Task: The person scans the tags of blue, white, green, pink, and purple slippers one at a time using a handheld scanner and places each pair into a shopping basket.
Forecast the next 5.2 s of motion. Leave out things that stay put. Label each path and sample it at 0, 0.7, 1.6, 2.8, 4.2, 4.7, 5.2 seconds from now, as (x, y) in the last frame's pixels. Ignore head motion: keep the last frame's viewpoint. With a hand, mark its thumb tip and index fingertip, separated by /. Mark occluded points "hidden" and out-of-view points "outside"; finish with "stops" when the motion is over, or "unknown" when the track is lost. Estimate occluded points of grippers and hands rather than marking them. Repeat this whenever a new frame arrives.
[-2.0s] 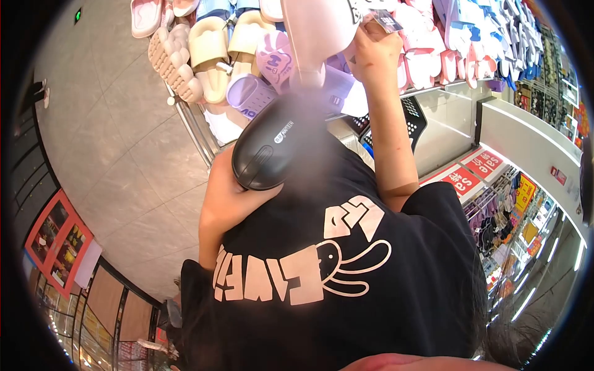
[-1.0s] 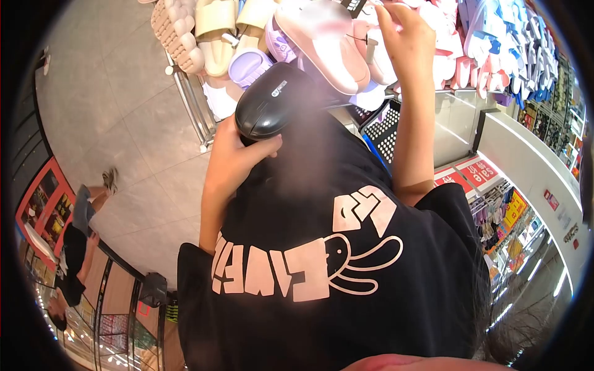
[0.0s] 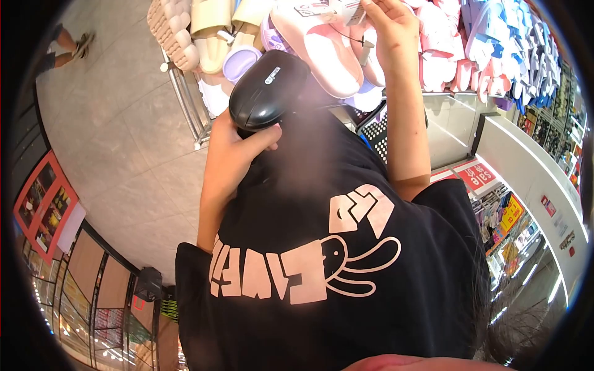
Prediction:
black handheld barcode scanner: (266, 90) (303, 65) (191, 102) (341, 152) (398, 162) (376, 171) (361, 174)
black shopping basket with blue handle: (381, 128) (381, 128) (381, 128) (381, 128) (398, 135) (396, 151) (382, 157)
pinkish-white cartoon slipper pair: (325, 45) (337, 50) (323, 34) (413, 130) (358, 113) stops
left hand: (278, 128)/(273, 114) (322, 107)/(326, 89) (216, 131)/(219, 106) (341, 180)/(342, 158) (401, 175)/(396, 167) (375, 184)/(375, 174) (359, 188)/(359, 179)
right hand: (364, 2)/outside (347, 11)/(343, 3) (342, 27)/(357, 35) (446, 151)/(444, 154) (370, 143)/(365, 143) (352, 158)/(355, 154) (357, 190)/(360, 187)

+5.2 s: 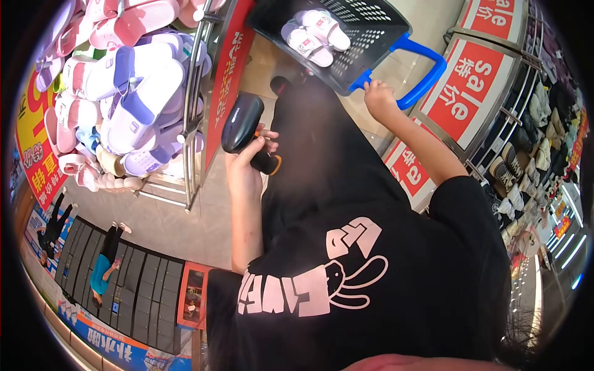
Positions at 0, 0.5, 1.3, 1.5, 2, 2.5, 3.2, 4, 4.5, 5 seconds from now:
black handheld barcode scanner: (243, 123) (271, 101) (274, 107) (275, 108) (261, 98) (263, 150) (284, 149) (258, 160) (324, 153) (329, 158)
black shopping basket with blue handle: (334, 39) (326, 41) outside stops
pinkish-white cartoon slipper pair: (317, 37) (317, 37) (319, 42) (317, 39) (323, 25) (398, 61) (364, 27) (341, 31) (351, 16) (358, 11)
left hand: (261, 139)/(261, 124) (287, 115)/(287, 104) (285, 113)/(287, 110) (286, 115)/(287, 111) (282, 112)/(279, 101) (294, 183)/(285, 145) (318, 177)/(306, 141) (302, 181)/(283, 147) (352, 185)/(326, 155) (357, 189)/(333, 154)
right hand: (372, 95)/(374, 88) (391, 76)/(391, 74) (324, 35)/(327, 34) (318, 33)/(318, 32) (345, 9)/(333, 7) (419, 67)/(390, 49) (415, 29)/(402, 15) (392, 24)/(367, 18) (434, 24)/outside (461, 28)/outside

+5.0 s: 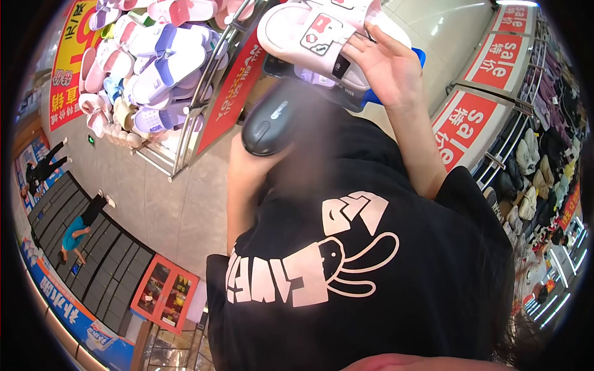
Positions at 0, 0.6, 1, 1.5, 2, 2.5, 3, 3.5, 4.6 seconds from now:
black handheld barcode scanner: (277, 119) (200, 114) (177, 137) (118, 178) (118, 182) (121, 154) (118, 158) (122, 158) (108, 133)
pinkish-white cartoon slipper pair: (329, 32) (302, 52) (235, 85) (113, 121) (121, 109) hidden hidden hidden (105, 121)
left hand: (293, 146)/(282, 120) (225, 126)/(209, 101) (196, 147)/(188, 136) (128, 181)/(123, 171) (122, 183)/(121, 176) (123, 157)/(124, 152) (119, 157)/(120, 154) (123, 158)/(125, 154) (111, 138)/(112, 137)
right hand: (378, 27)/(356, 14) (330, 36)/(313, 34) (241, 70)/(233, 69) (104, 110)/(109, 103) (106, 97)/(106, 93) (107, 129)/(105, 127) (111, 129)/(108, 126) (113, 131)/(111, 125) (108, 101)/(108, 101)

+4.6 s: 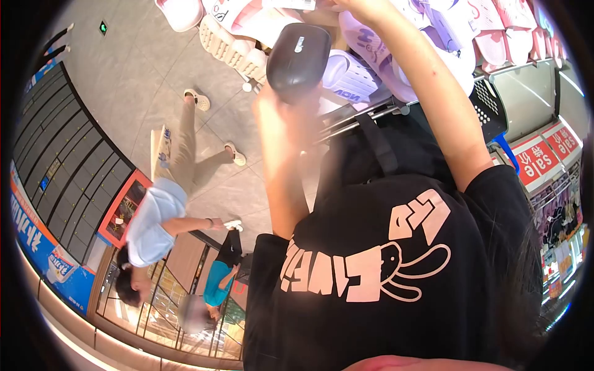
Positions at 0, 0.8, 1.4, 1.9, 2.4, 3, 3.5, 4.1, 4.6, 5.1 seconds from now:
black handheld barcode scanner: (298, 61) (289, 47) (298, 41) (301, 68) (426, 168) (444, 160) (421, 146) (438, 152) (507, 197) (510, 206)
pinkish-white cartoon slipper pair: (246, 14) (246, 10) (240, 9) (253, 11) outside stops
purple slipper pair: hidden hidden hidden hidden (445, 97) (445, 97) (445, 95) (454, 98) (514, 176) (512, 178)
left hand: (314, 82)/(305, 76) (266, 70)/(268, 44) (269, 58)/(270, 47) (282, 94)/(283, 69) (395, 178)/(413, 156) (439, 175)/(441, 157) (422, 156)/(419, 147) (438, 164)/(436, 153) (501, 212)/(501, 202) (503, 221)/(506, 207)
right hand: outside outside outside outside (468, 133)/(463, 119) (450, 125)/(449, 119) (440, 93)/(445, 92) (460, 98)/(455, 99) (498, 190)/(498, 189) (496, 191)/(497, 189)

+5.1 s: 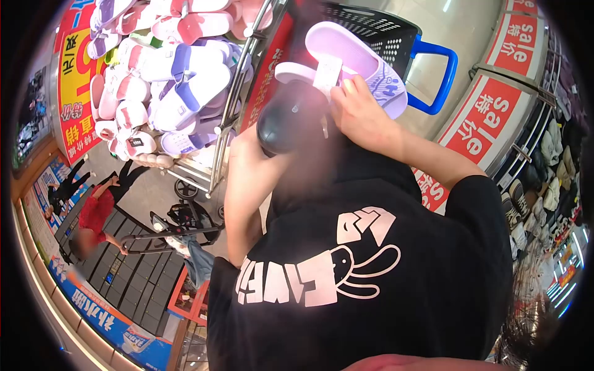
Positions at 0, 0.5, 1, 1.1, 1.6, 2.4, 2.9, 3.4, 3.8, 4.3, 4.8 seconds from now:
black handheld barcode scanner: (292, 119) (207, 142) (139, 172) (138, 172) (136, 165) (189, 114) (307, 87) (349, 52) outside (308, 28) (313, 32)
black shopping basket with blue handle: (364, 46) (364, 46) (364, 46) (364, 46) (364, 46) (364, 46) (361, 51) (376, 30) (374, 4) outside outside
purple slipper pair: (348, 72) (277, 89) (138, 100) (120, 103) (128, 86) (132, 71) stops
pink slipper pair: (348, 66) (348, 66) (348, 66) (348, 66) (348, 66) (348, 66) (348, 66) (348, 66) (348, 66) (355, 41) (355, 30)
left hand: (294, 148)/(290, 126) (220, 163)/(215, 152) (149, 178)/(148, 173) (146, 179)/(145, 173) (143, 170)/(143, 164) (203, 125)/(202, 116) (329, 108)/(322, 94) (365, 75)/(361, 64) (325, 12)/(323, 7) (316, 36)/(316, 35) (322, 38)/(320, 39)
right hand: (341, 111)/(343, 107) (265, 103)/(278, 94) (128, 86)/(131, 86) (114, 85)/(116, 85) (126, 82)/(127, 73) (384, 28)/(388, 23) (437, 60)/(439, 62) (451, 37)/(454, 40) (461, 30)/(466, 34) (357, 41)/(361, 45) (372, 24)/(367, 26)

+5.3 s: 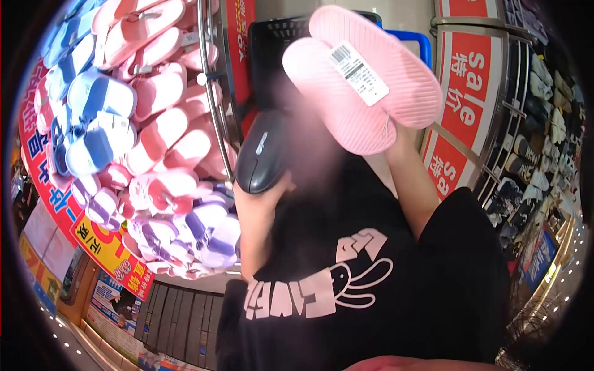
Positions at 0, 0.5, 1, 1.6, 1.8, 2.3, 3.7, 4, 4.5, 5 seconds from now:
black handheld barcode scanner: (264, 153) (325, 246) (339, 281) (225, 240) (217, 241) (217, 234) hidden hidden (270, 42) (282, 67)
black shopping basket with blue handle: (288, 51) (288, 51) (288, 51) (288, 51) (288, 51) (288, 51) (326, 18) outside outside outside
pink slipper pair: hidden hidden hidden (146, 197) (111, 236) (123, 206) (132, 195) (132, 195) hidden hidden
light blue slipper pair: (302, 58) (302, 58) (302, 58) (302, 58) (302, 58) (302, 58) (302, 58) (302, 58) (302, 58) (305, 20)
left hand: (288, 174)/(277, 157) (288, 259)/(302, 243) (298, 285)/(313, 285) (239, 266)/(232, 251) (226, 262)/(217, 248) (220, 256)/(213, 242) (301, 177)/(295, 141) (259, 84)/(260, 60) (276, 50)/(271, 50) (286, 69)/(283, 73)

